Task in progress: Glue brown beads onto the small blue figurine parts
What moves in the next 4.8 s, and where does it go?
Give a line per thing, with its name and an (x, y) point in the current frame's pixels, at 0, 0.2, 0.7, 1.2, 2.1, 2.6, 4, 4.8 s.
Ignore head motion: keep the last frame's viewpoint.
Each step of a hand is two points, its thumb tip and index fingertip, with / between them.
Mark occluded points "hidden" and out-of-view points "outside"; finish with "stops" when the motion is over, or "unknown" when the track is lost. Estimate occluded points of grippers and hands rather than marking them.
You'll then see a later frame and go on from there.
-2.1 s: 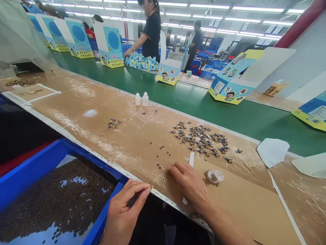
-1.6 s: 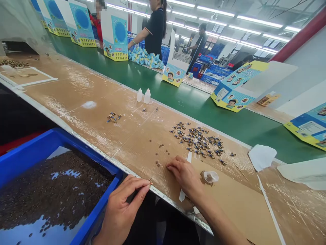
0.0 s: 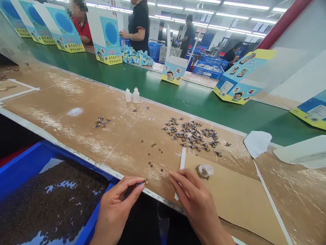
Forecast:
small blue figurine part: (145, 182) (151, 181) (195, 179) (217, 167) (218, 167) (219, 164) (159, 167) (161, 167)
wooden toothpick: (237, 161) (237, 161) (246, 161) (246, 152) (247, 152) (248, 151) (245, 162) (245, 162)
left hand: (143, 187)/(143, 181) (151, 185)/(149, 179) (196, 183)/(192, 177) (218, 168)/(214, 167) (220, 168)/(217, 168) (221, 169)/(217, 166) (159, 168)/(156, 165) (161, 168)/(159, 166)

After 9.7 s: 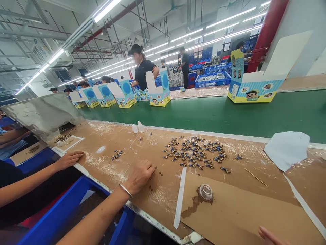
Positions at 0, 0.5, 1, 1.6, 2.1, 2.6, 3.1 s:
left hand: (153, 169)/(153, 174) (153, 168)/(155, 172) (164, 190)/(167, 194) (159, 188)/(165, 187) (163, 192)/(165, 194) (162, 191)/(163, 195) (159, 192)/(164, 191)

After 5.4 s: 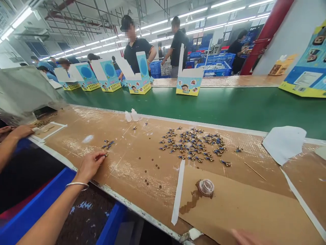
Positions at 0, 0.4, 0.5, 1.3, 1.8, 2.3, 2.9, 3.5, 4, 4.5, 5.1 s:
small blue figurine part: (105, 154) (106, 158) (106, 159) (111, 163) (112, 164) (120, 169) (125, 172) (126, 173) (126, 177) (157, 190) (216, 183)
left hand: (105, 156)/(106, 155) (105, 159)/(106, 155) (105, 161)/(106, 156) (109, 165)/(109, 163) (111, 168)/(109, 164) (118, 174)/(118, 169) (123, 177)/(122, 171) (124, 178)/(123, 172) (123, 180)/(122, 175) (153, 193)/(153, 189) (215, 184)/(215, 186)

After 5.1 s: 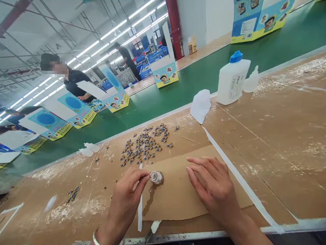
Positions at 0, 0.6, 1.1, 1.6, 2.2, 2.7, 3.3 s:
small blue figurine part: (150, 175) (154, 172) (155, 171) (124, 200) (125, 210) stops
left hand: (149, 177)/(152, 178) (153, 174)/(155, 174) (154, 173)/(155, 174) (122, 205)/(119, 201) (122, 214)/(122, 211) stops

